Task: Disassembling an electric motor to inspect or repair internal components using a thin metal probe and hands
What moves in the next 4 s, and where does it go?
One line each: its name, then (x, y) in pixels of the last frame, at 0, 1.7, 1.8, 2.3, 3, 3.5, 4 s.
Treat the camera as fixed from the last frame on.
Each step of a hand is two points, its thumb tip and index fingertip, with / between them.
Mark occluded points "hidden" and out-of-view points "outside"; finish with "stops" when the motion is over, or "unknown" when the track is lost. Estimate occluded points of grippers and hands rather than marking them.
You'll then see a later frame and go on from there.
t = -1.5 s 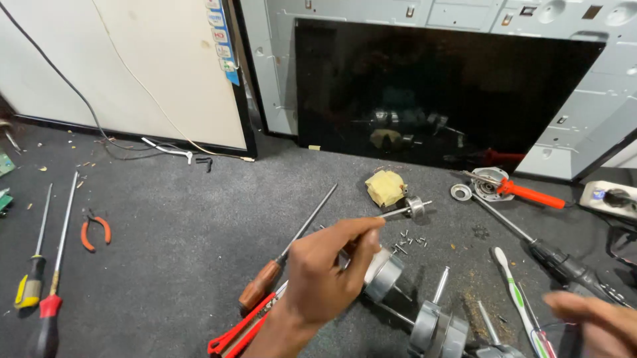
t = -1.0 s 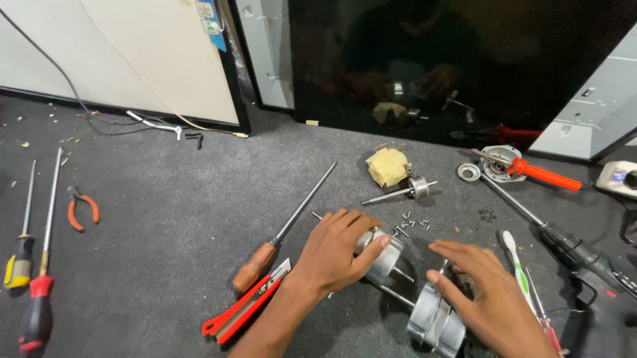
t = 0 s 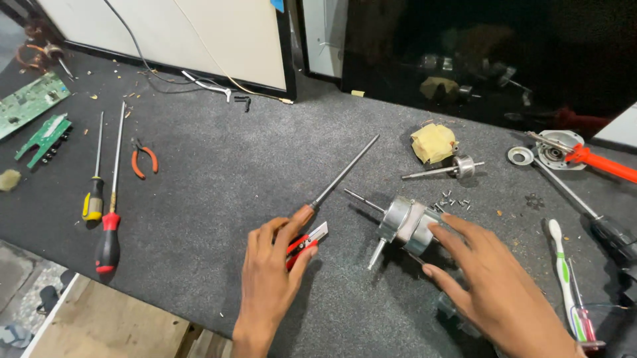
silver electric motor with side rod: (410, 225) (460, 203) (460, 206) (455, 213) (417, 219) (398, 224) (399, 225)
wooden-handled screwdriver: (316, 204) (367, 321) (372, 326) (373, 316) (347, 309) (332, 314) (332, 315)
red utility knife: (298, 249) (300, 266) stops
left hand: (313, 247)/(298, 216) outside/(352, 342) outside/(356, 343) (361, 349)/(362, 330) (337, 341)/(337, 325) (321, 347)/(319, 328) (322, 345)/(317, 329)
right hand: (428, 275)/(429, 225) (490, 178)/(472, 177) (487, 181)/(467, 182) (458, 201)/(477, 188) (421, 197)/(429, 195) (407, 209)/(414, 210) (418, 217)/(394, 209)

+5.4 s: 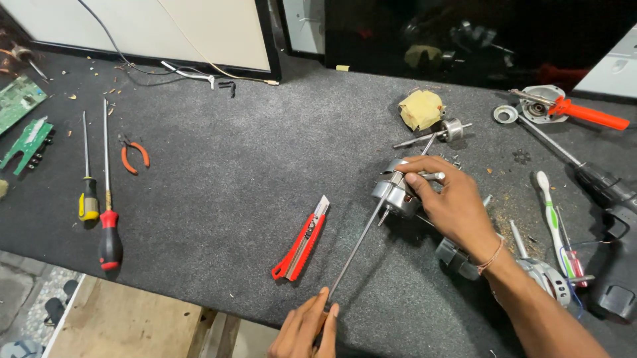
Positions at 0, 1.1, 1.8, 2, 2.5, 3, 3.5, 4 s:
wooden-handled screwdriver: (340, 278) (333, 268) (336, 282) (344, 282) (349, 288) (354, 287) (339, 309) hidden
left hand: (333, 300)/(326, 289) (303, 314)/(314, 285) (330, 313)/(325, 293) (338, 307)/(347, 299) (338, 340)/(340, 308) (336, 333)/(343, 302) (332, 357)/(326, 327) unknown
right hand: (409, 177)/(398, 171) (410, 181)/(396, 174) (413, 187)/(399, 178) (413, 184)/(400, 173) (392, 172)/(396, 181) (382, 158)/(387, 162) (384, 165)/(399, 161) (373, 162)/(393, 168)

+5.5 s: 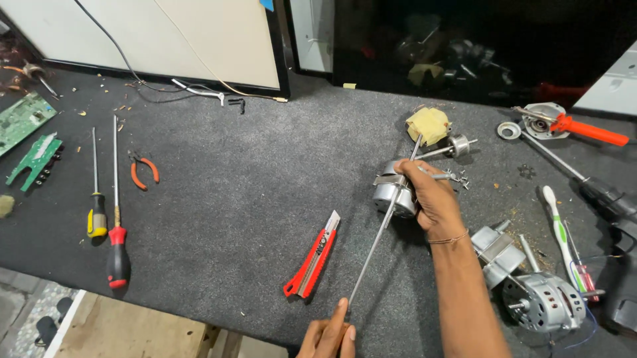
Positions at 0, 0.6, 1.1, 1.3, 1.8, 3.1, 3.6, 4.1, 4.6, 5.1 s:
wooden-handled screwdriver: (358, 281) (360, 282) (360, 295) (362, 304) (372, 299) (378, 308) (331, 300) (337, 261) stops
long screwdriver with red and black handle: (116, 211) (116, 211) (116, 211) (116, 211) (116, 211) (116, 211) (116, 211) (116, 211) (135, 230) outside
left hand: (348, 324)/(345, 303) (351, 324)/(351, 304) (351, 334)/(350, 312) (356, 339)/(353, 314) (364, 343)/(362, 314) (359, 342)/(373, 312) (324, 346)/(318, 315) (236, 268)/(224, 254) (147, 271)/(138, 266) outside
right hand: (397, 166)/(399, 168) (404, 167)/(395, 166) (398, 172)/(394, 168) (402, 174)/(398, 167) (410, 175)/(401, 164) (414, 175)/(405, 178) (417, 176)/(405, 169) (415, 178)/(403, 169) (416, 176)/(404, 168) (412, 174)/(404, 173)

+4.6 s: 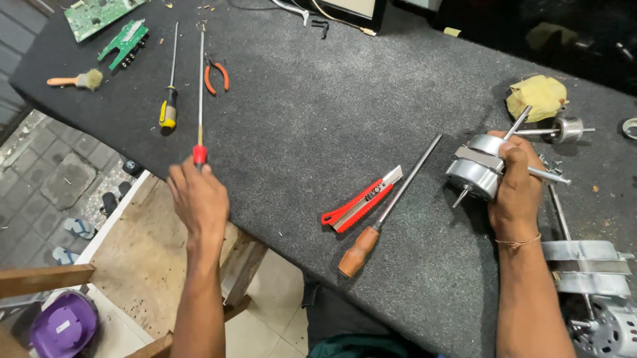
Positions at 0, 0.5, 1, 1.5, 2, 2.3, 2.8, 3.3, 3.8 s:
long screwdriver with red and black handle: (200, 131) (356, 316) (359, 302) (362, 298) (361, 301) (365, 304) (365, 313) (373, 309) (371, 307)
left hand: (205, 172)/(198, 165) (322, 338)/(326, 327) (332, 329)/(338, 315) (336, 323)/(341, 309) (344, 335)/(338, 310) (348, 337)/(351, 314) (334, 334)/(362, 346) (340, 334)/(347, 318) (344, 347)/(340, 318)
right hand: (506, 149)/(493, 139) (503, 146)/(492, 144) (496, 138)/(496, 154) (495, 142)/(494, 150) (498, 145)/(494, 148) (498, 145)/(494, 149) (506, 144)/(505, 155) (504, 144)/(498, 145) (506, 142)/(503, 153)

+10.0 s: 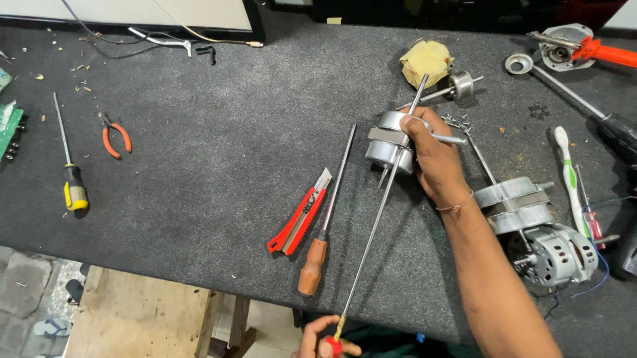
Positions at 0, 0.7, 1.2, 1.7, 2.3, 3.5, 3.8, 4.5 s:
long screwdriver with red and black handle: (344, 313) (347, 316) (337, 307) (344, 277) (335, 295) (320, 302) (340, 317) (330, 319)
left hand: (329, 337)/(336, 317) (344, 338)/(340, 316) (351, 333)/(343, 327) (358, 304)/(353, 292) (340, 326)/(330, 297) (319, 328)/(312, 308) (318, 335)/(342, 323) (333, 344)/(336, 339)

